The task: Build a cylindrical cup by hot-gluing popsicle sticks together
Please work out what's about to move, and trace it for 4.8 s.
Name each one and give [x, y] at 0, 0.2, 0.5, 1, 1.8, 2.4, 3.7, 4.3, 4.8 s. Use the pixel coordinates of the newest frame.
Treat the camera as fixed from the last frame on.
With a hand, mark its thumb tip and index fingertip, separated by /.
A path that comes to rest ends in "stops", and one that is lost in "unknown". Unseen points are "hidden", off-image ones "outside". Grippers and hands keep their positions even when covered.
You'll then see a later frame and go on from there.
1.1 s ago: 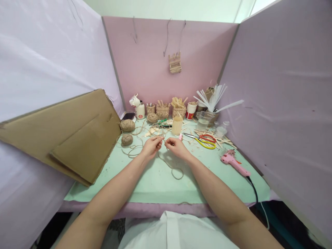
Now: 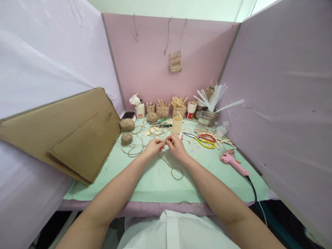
left hand: [167, 142]/[166, 146] [166, 142]/[166, 144] [166, 143]/[167, 144] [166, 139]/[165, 143] [166, 140]/[166, 141] [165, 140]/[165, 141] [168, 139]/[167, 139] [167, 140]/[165, 141] [166, 141]/[166, 142]

